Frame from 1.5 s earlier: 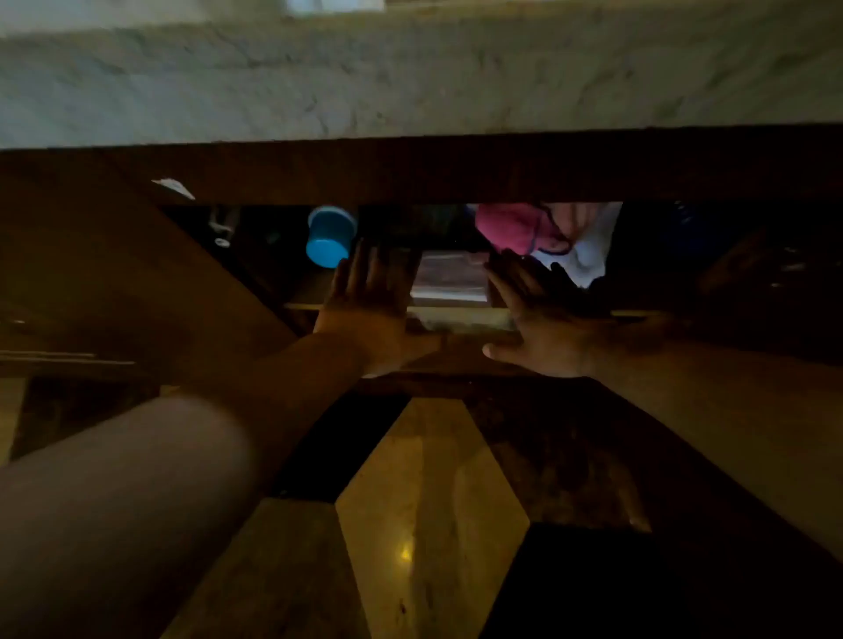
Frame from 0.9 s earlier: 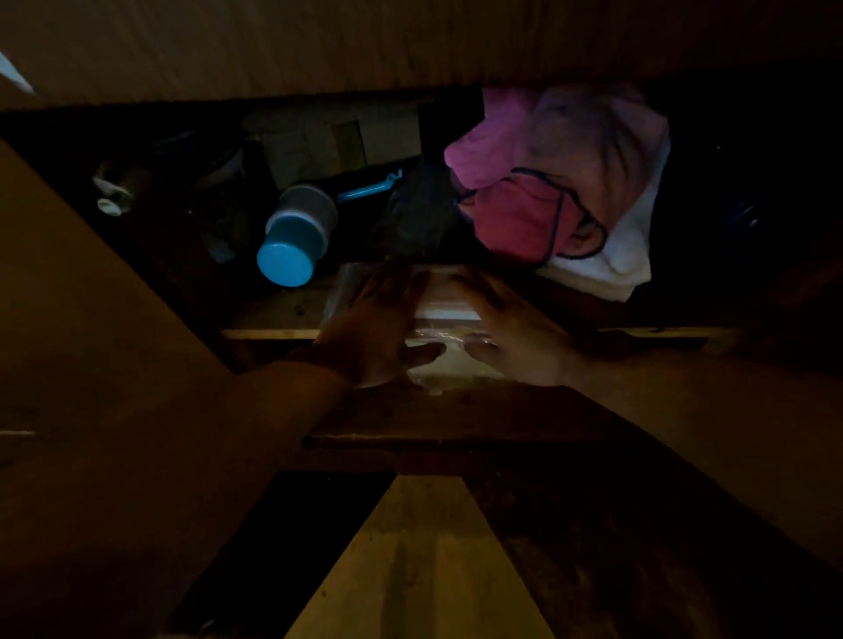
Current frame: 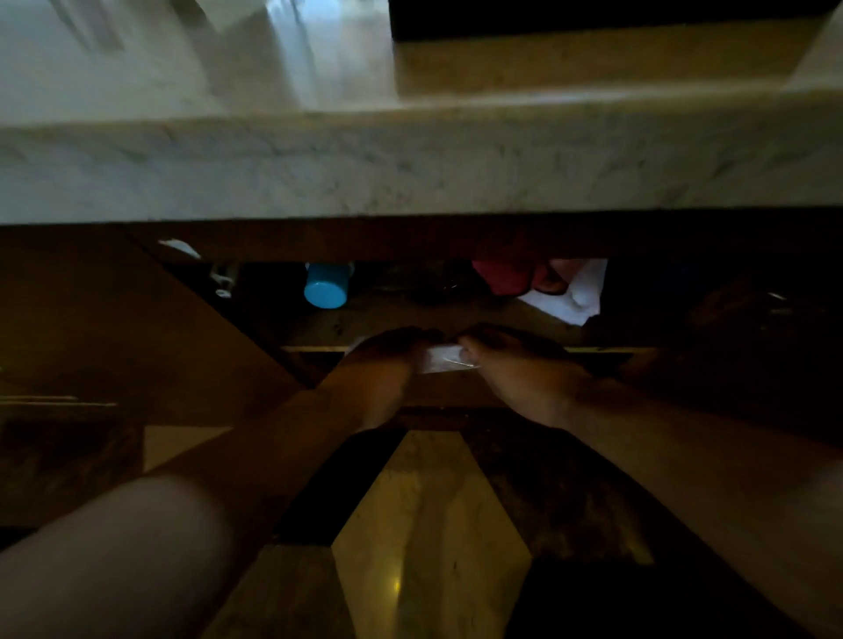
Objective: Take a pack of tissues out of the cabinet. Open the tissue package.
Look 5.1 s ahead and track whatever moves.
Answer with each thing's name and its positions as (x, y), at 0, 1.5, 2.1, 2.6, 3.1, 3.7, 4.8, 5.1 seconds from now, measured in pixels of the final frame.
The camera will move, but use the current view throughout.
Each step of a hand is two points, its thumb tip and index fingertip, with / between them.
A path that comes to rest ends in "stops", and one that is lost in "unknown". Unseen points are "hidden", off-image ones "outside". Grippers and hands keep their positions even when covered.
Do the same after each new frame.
clear plastic zip bag: (435, 356) hidden hidden hidden outside outside hidden hidden
stack of white tissues: (448, 357) hidden hidden hidden hidden outside hidden hidden

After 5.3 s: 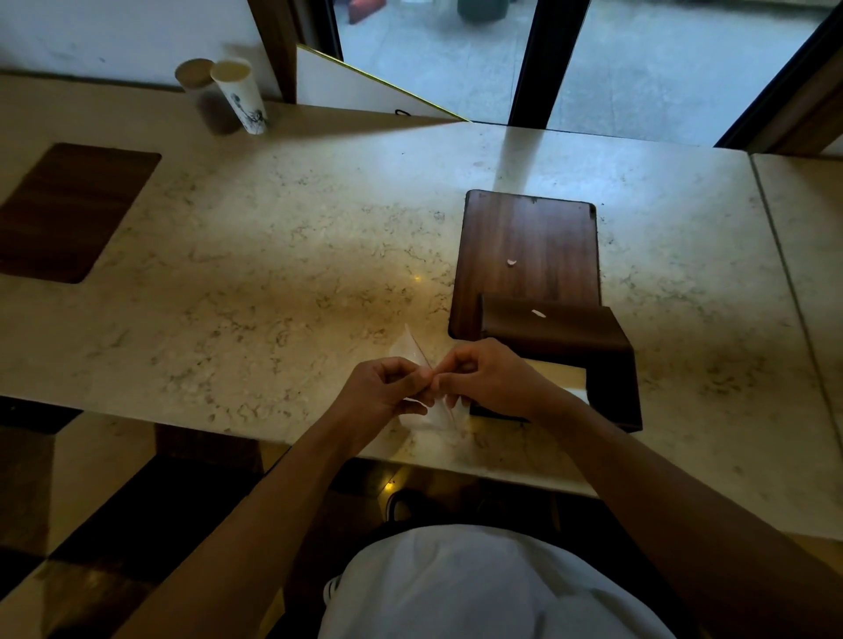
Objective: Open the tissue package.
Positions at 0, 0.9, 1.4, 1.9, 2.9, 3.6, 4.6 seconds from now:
clear plastic zip bag: (425, 385) (425, 395) (425, 374) (426, 368) (439, 365) (439, 353) (451, 376)
stack of white tissues: (421, 406) (423, 411) (420, 381) (415, 371) (441, 370) (437, 357) (423, 381)
left hand: (426, 371)/(434, 382) (417, 377)/(418, 402) (398, 371)/(376, 390) (395, 365)/(375, 387) (440, 360)/(438, 388) (406, 349)/(410, 365) (417, 367)/(425, 355)
right hand: (434, 379)/(435, 382) (425, 380)/(430, 396) (457, 342)/(469, 356) (458, 341)/(474, 353) (454, 365)/(442, 357) (433, 357)/(456, 335) (479, 385)/(471, 367)

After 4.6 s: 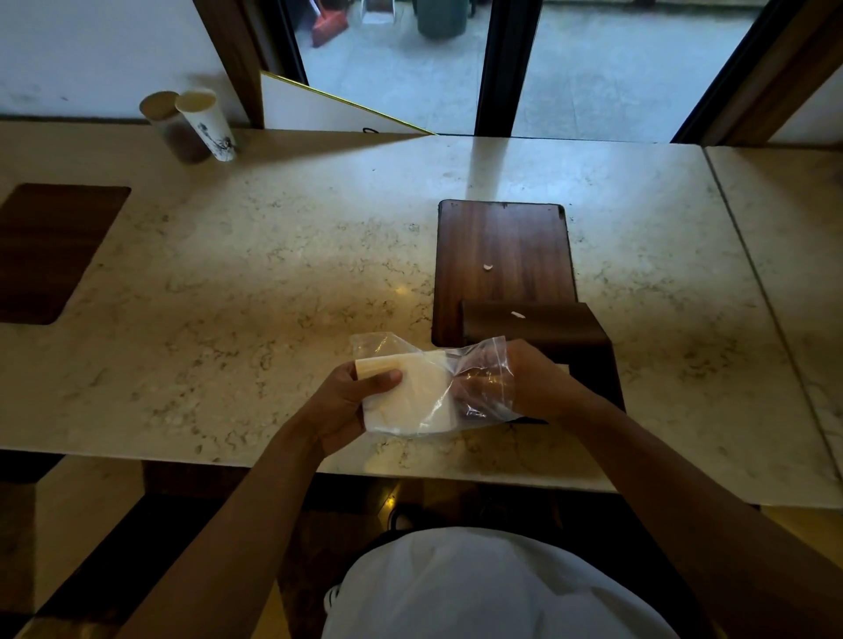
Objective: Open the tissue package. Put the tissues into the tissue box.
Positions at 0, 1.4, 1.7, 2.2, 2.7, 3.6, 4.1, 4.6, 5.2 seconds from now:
clear plastic zip bag: (432, 385) (362, 377) (363, 377) (371, 377) (390, 386) stops
stack of white tissues: (407, 393) (459, 355) (481, 333) (492, 355) (508, 357) (540, 345) (539, 373) (536, 379) (537, 384)
left hand: (400, 379)/(408, 367) (341, 382)/(346, 379) (336, 392)/(337, 391) (377, 394)/(368, 407) (402, 435)/(396, 440) (480, 303)/(538, 331) (510, 365)/(510, 365) (504, 369)/(503, 381) (508, 374)/(499, 385)
right hand: (462, 392)/(454, 375) (486, 348)/(487, 337) (506, 332)/(510, 324) (517, 356)/(519, 350) (532, 355)/(532, 350) (569, 339)/(556, 332) (566, 375)/(559, 365) (566, 381)/(564, 374) (566, 382)/(572, 377)

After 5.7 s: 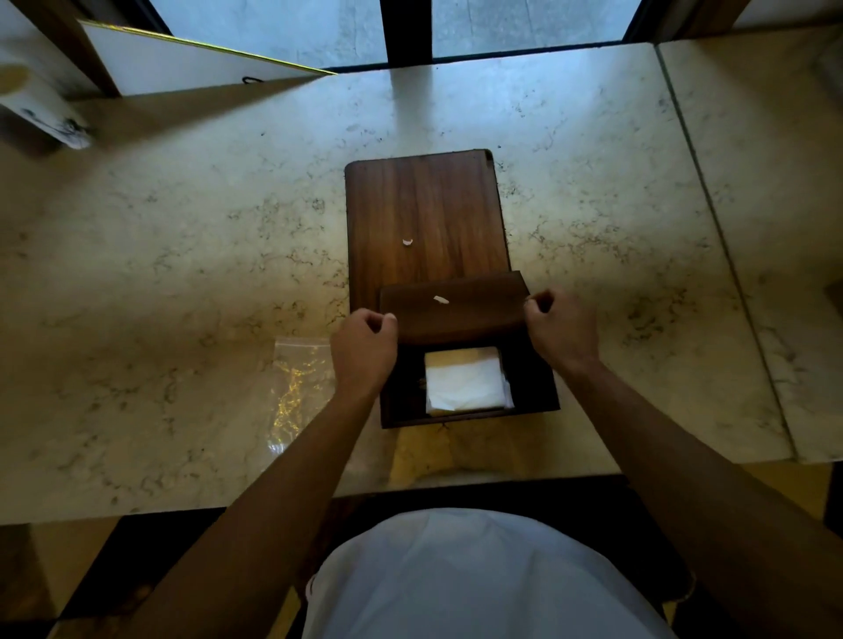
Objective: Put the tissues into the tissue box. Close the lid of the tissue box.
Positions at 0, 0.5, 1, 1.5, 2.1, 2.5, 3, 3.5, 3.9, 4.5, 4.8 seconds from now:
stack of white tissues: (465, 379) (465, 379) (465, 379) hidden hidden hidden (465, 352) (460, 382) (460, 385) (450, 387) (450, 387)
dark brown tissue box with hinged lid: (466, 361) (466, 361) (462, 362) (467, 379) (465, 380) (469, 372) (460, 353) (457, 384) (456, 389) stops
left hand: (385, 313)/(389, 324) (379, 320)/(379, 323) (352, 317)/(367, 334) (375, 379)/(375, 377) (384, 373)/(381, 384) (372, 318)/(378, 346) (374, 347)/(367, 340) (375, 383)/(368, 373) (376, 385)/(369, 375) (312, 395)/(310, 382) (262, 406)/(263, 394)
right hand: (530, 298)/(524, 307) (533, 307)/(530, 314) (561, 304)/(549, 310) (560, 367)/(550, 358) (556, 356)/(544, 367) (550, 317)/(535, 339) (541, 348)/(552, 336) (535, 378)/(545, 360) (533, 380)/(544, 362) (447, 361)/(445, 337) (360, 376)/(363, 357)

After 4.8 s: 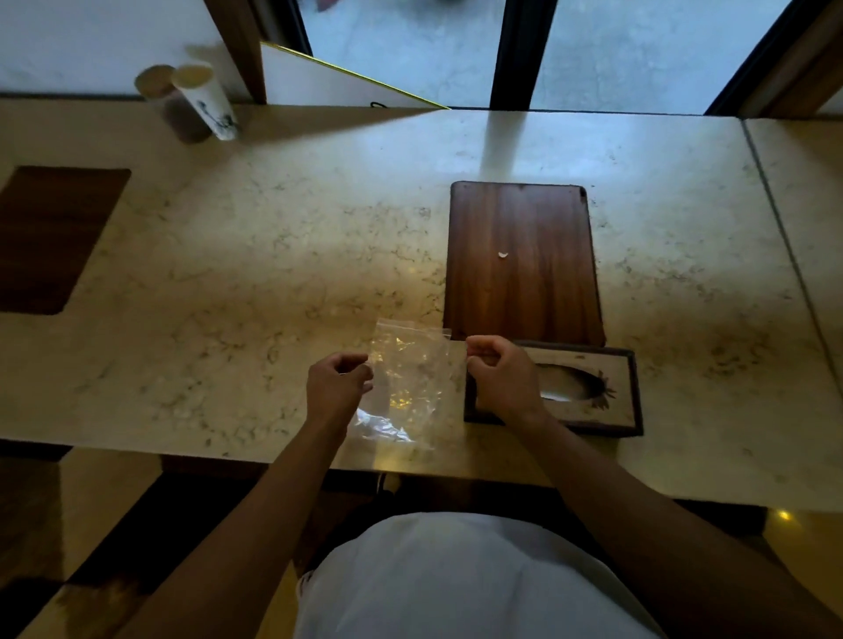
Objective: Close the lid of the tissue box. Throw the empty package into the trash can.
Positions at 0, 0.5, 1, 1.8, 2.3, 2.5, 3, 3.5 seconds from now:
clear plastic zip bag: (406, 385) (406, 385) (376, 386) (384, 400) (425, 437) (474, 518) (622, 604) outside
left hand: (364, 371)/(364, 362) (351, 375)/(352, 363) (352, 386)/(354, 388) (359, 393)/(367, 401) (386, 432)/(402, 426) (417, 479)/(440, 480) (599, 600)/(581, 554) (765, 638)/(750, 637)
right hand: (462, 357)/(464, 342) (410, 389)/(417, 398) (411, 383)/(415, 390) (421, 400)/(416, 399) (479, 430)/(465, 421) (539, 477)/(514, 481) (657, 596)/(679, 555) outside

